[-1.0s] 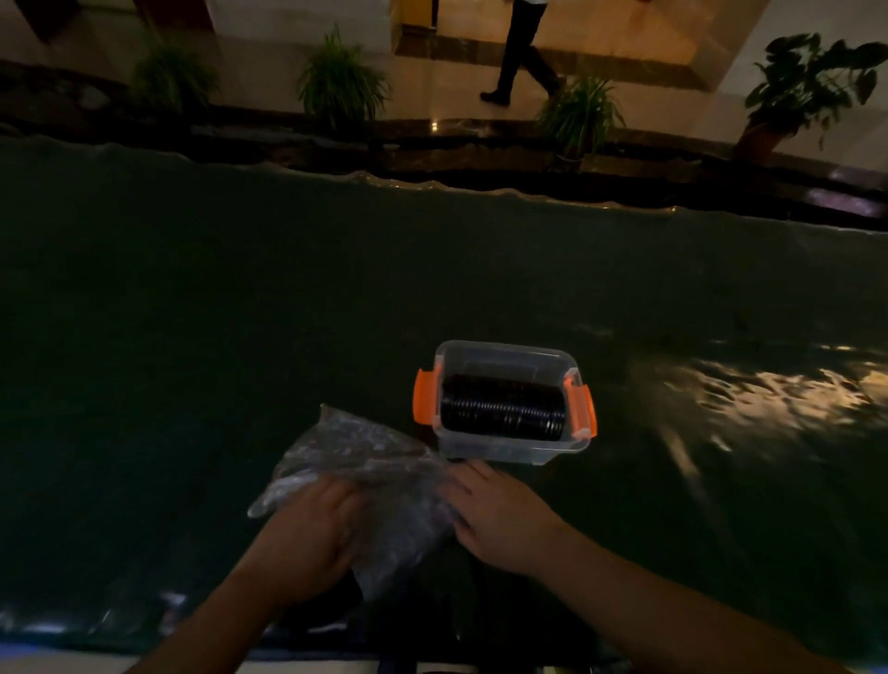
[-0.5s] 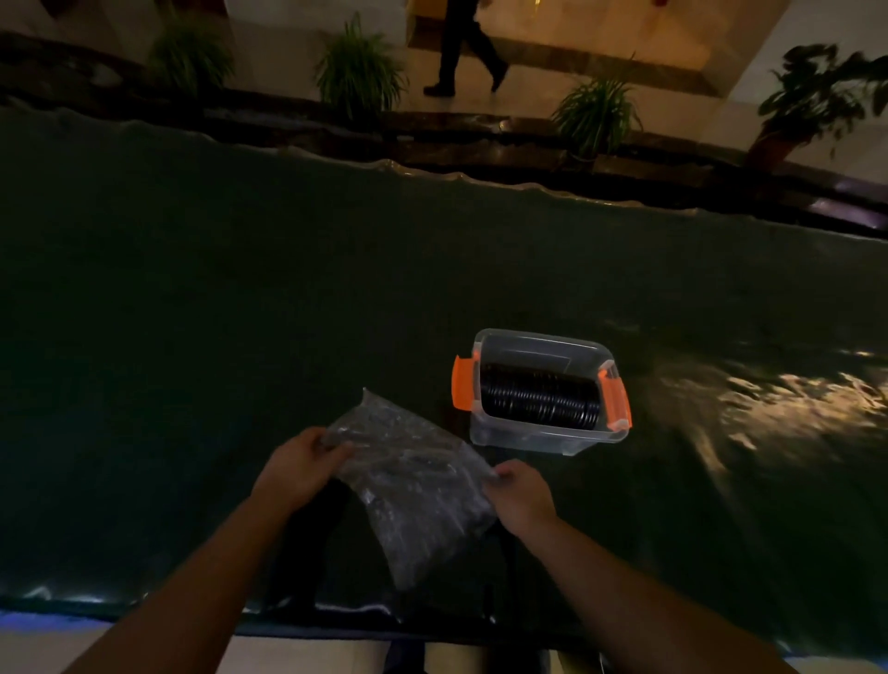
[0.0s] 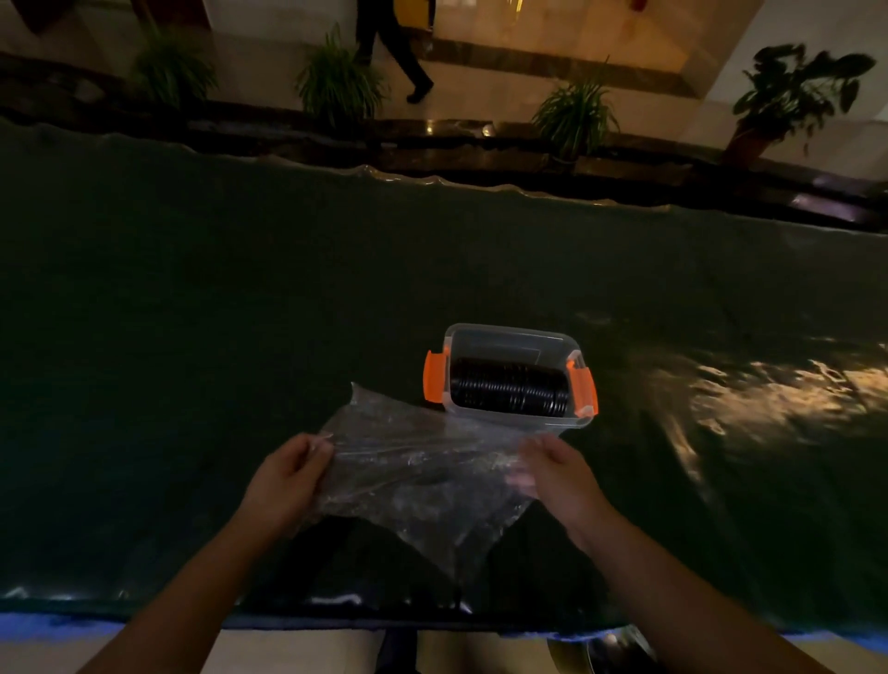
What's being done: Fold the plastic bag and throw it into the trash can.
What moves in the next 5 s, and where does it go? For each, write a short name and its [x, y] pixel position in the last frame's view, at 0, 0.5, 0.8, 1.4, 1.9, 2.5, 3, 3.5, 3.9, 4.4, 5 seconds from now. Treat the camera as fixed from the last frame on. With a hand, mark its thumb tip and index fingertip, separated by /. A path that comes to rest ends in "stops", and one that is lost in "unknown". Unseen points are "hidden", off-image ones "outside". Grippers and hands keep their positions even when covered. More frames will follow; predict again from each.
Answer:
clear plastic bag: [423, 477] [521, 459] [650, 475] [631, 386] [543, 357] [502, 383] [512, 535] [546, 392] [554, 381] [571, 462] [533, 353]
left hand: [329, 444]/[335, 459] [379, 450]/[379, 451] [630, 623]/[544, 466] [570, 372]/[604, 351] [461, 324]/[473, 309] [358, 372]/[380, 380] [479, 423]/[474, 324] [526, 354]/[531, 352] [508, 350]/[520, 360] [492, 345]/[488, 364] [561, 385]/[537, 347]
right hand: [521, 442]/[509, 451] [636, 402]/[616, 400] [717, 405]/[679, 402] outside/[858, 254] [641, 339]/[611, 319] [650, 368]/[620, 366] [640, 389]/[668, 441] [820, 289]/[576, 337] [595, 378]/[574, 362] [619, 363]/[593, 383] [625, 352]/[547, 351]

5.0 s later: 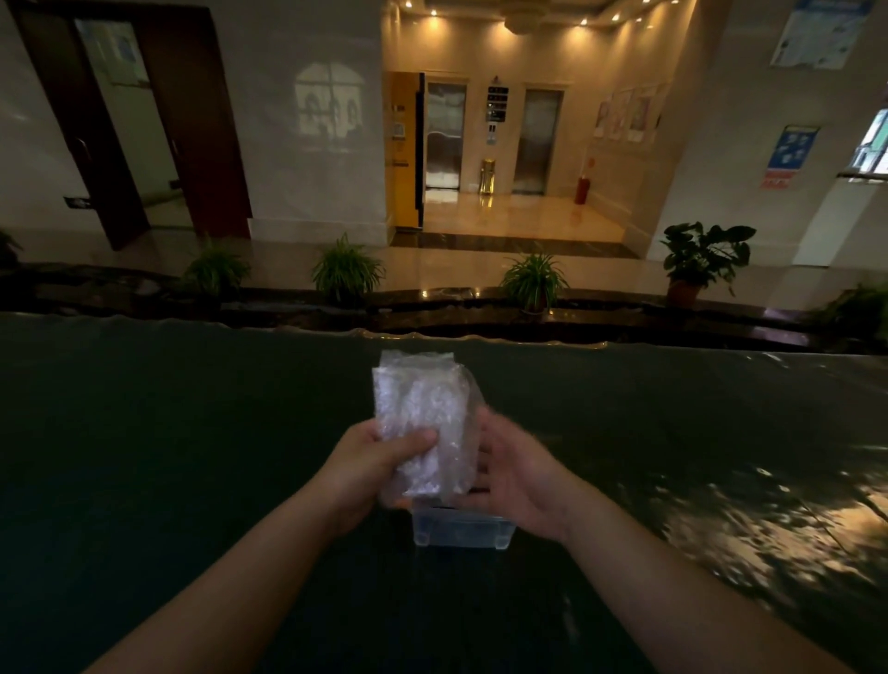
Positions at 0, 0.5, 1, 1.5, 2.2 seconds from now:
clear plastic bag: [425, 427] [444, 457] [588, 565] outside outside
left hand: [434, 440]/[433, 427] [403, 427]/[419, 438] [574, 548]/[580, 500] outside outside
right hand: [461, 416]/[444, 431] [478, 445]/[460, 436] [601, 582]/[602, 536] outside outside

